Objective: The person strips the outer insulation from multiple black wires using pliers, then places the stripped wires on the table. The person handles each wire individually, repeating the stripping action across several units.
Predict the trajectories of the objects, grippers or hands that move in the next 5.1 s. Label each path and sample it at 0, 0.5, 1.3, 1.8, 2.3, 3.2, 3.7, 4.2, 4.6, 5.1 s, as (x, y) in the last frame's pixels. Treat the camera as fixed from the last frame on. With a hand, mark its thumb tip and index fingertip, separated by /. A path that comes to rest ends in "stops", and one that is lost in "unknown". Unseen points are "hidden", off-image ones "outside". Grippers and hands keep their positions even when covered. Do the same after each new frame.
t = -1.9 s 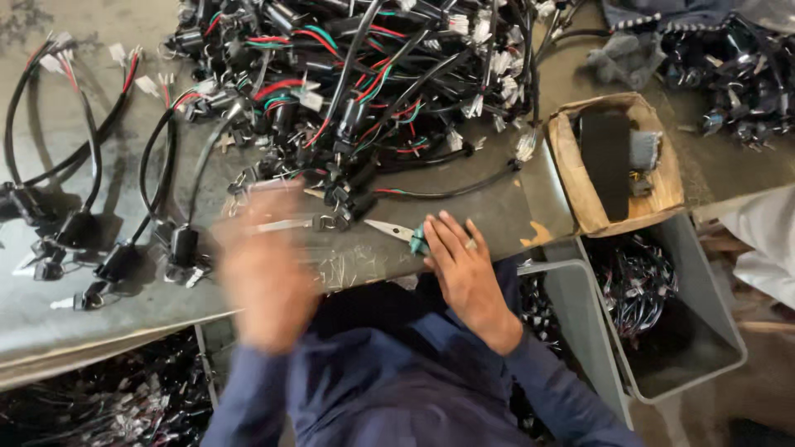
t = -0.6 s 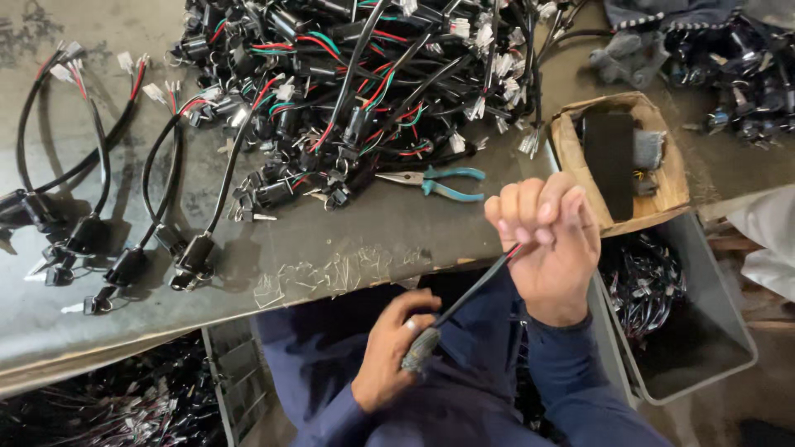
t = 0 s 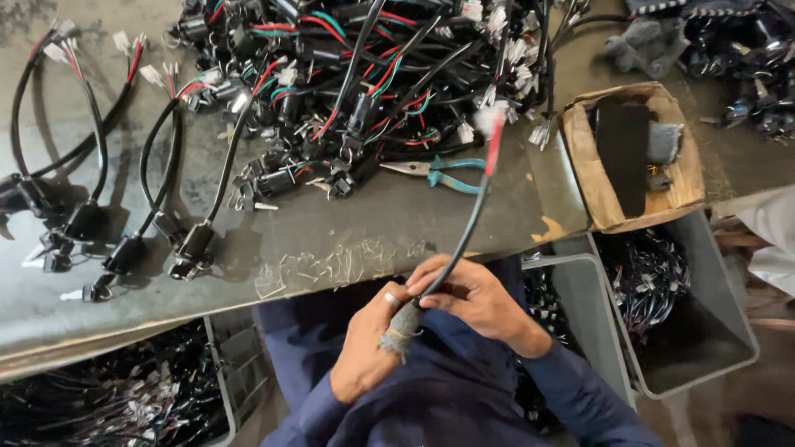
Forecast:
teal-handled needle-nose pliers: (435, 171) (435, 171) (435, 171) (435, 171) (435, 171) (466, 297) (454, 296) (443, 296) (444, 298) (442, 308)
key ignition switch with black cable: (455, 258) (459, 262) (480, 265) (408, 255) (440, 255) (412, 231) (455, 275) (417, 249) (415, 249) (425, 248)
left hand: (409, 321)/(416, 291) (412, 332)/(405, 296) (405, 329)/(412, 283) (394, 299)/(392, 278) (427, 313)/(429, 287) (390, 268)/(400, 262) (418, 322)/(418, 282) (407, 307)/(400, 286) (411, 302)/(404, 291) (395, 305)/(387, 279)
right hand: (430, 302)/(423, 293) (422, 314)/(423, 299) (415, 295)/(415, 287) (409, 331)/(399, 297) (433, 326)/(424, 310) (461, 309)/(460, 272) (460, 302)/(442, 277) (459, 303)/(439, 280) (461, 310)/(442, 289) (450, 314)/(448, 301)

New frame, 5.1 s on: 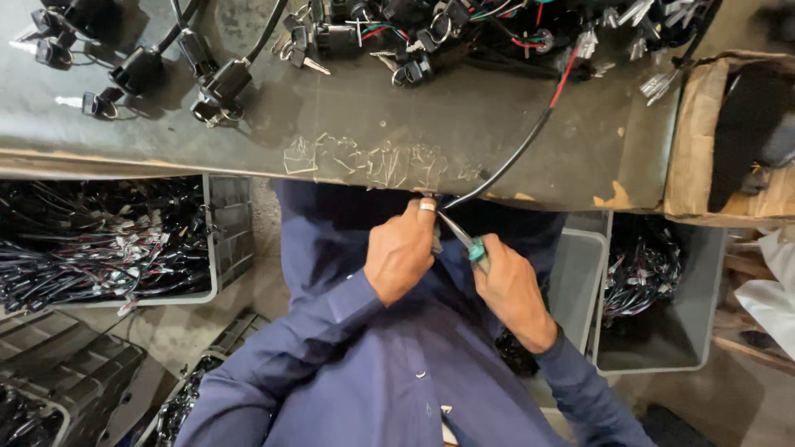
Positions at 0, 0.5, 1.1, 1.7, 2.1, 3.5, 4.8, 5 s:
teal-handled needle-nose pliers: (476, 250) (479, 251) (480, 254) (454, 220) (496, 127) (520, 130) stops
key ignition switch with black cable: (493, 180) (524, 184) (562, 237) (468, 132) outside outside stops
key ignition switch with black cable: outside outside outside outside outside outside (581, 240) (567, 240)
left hand: (428, 230)/(431, 200) (435, 238)/(435, 203) (482, 276)/(495, 229) (413, 241)/(421, 175) (310, 86)/outside (454, 66)/outside (508, 281)/(534, 259) (487, 275)/(503, 254)
right hand: (479, 259)/(482, 244) (467, 268)/(467, 241) (456, 260)/(456, 231) (439, 238)/(453, 223) (487, 156)/(507, 111) (505, 145)/(515, 114) outside/(740, 225) outside

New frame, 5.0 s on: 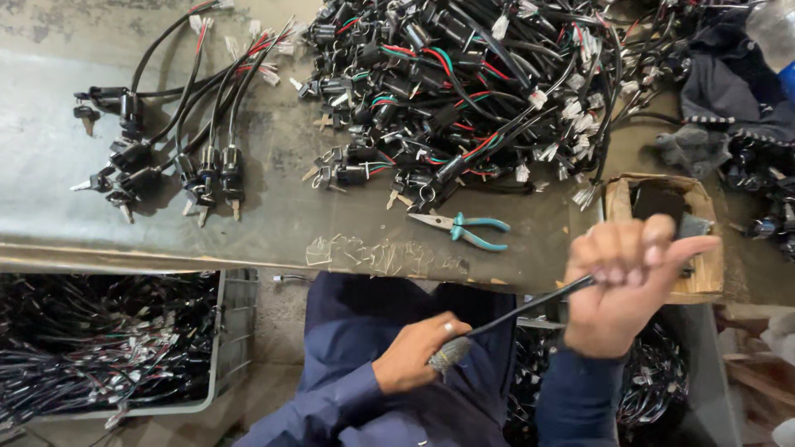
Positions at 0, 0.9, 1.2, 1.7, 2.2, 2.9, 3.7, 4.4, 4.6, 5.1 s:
key ignition switch with black cable: (515, 313) (495, 295) (503, 283) (496, 305) (491, 317) (447, 277) (475, 292) (468, 292) (470, 292) (492, 306)
left hand: (460, 350)/(471, 330) (445, 317)/(446, 322) (445, 312)/(445, 318) (440, 329)/(438, 301) (439, 348)/(452, 312) (427, 327)/(427, 293) (446, 332)/(434, 304) (433, 320)/(433, 288) (448, 332)/(445, 286) (474, 323)/(473, 296)
right hand: (706, 237)/(641, 268) (554, 276)/(526, 274) (490, 292)/(467, 280) (452, 320)/(456, 302) (458, 332)/(464, 302) (435, 350)/(430, 318) (452, 341)/(451, 312) (443, 358)/(439, 323) (443, 362)/(442, 327) (470, 332)/(467, 315)

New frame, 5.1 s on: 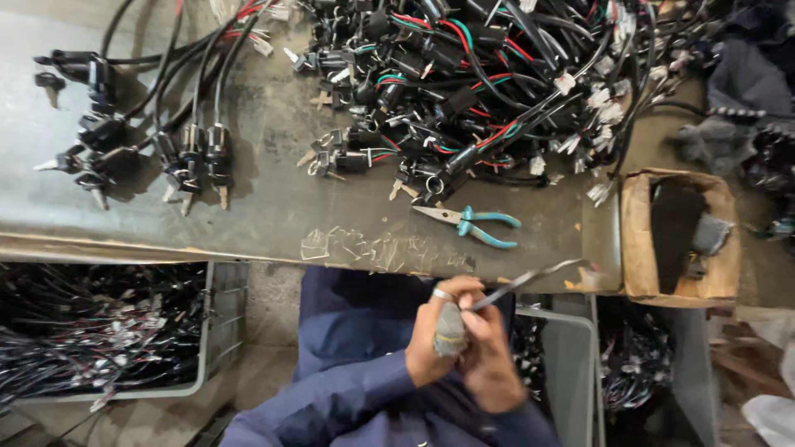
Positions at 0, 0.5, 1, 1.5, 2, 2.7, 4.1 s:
teal-handled needle-nose pliers: (466, 222) (490, 252) (470, 308) (472, 308) (459, 310) (456, 313) (442, 313)
key ignition switch with black cable: (494, 297) (449, 231) (474, 279) (454, 268) (441, 262) (436, 258) (436, 274)
left hand: (476, 315)/(477, 286) (428, 264)/(434, 262) (445, 295)/(451, 273) (435, 317)/(440, 281) (426, 313)/(424, 287) (426, 308)/(420, 300) (429, 330)/(426, 283)
right hand: (470, 322)/(466, 303) (487, 268)/(510, 247) (469, 325)/(467, 293) (484, 328)/(474, 287) (472, 331)/(464, 298) (471, 330)/(456, 303) (439, 327)/(434, 307)

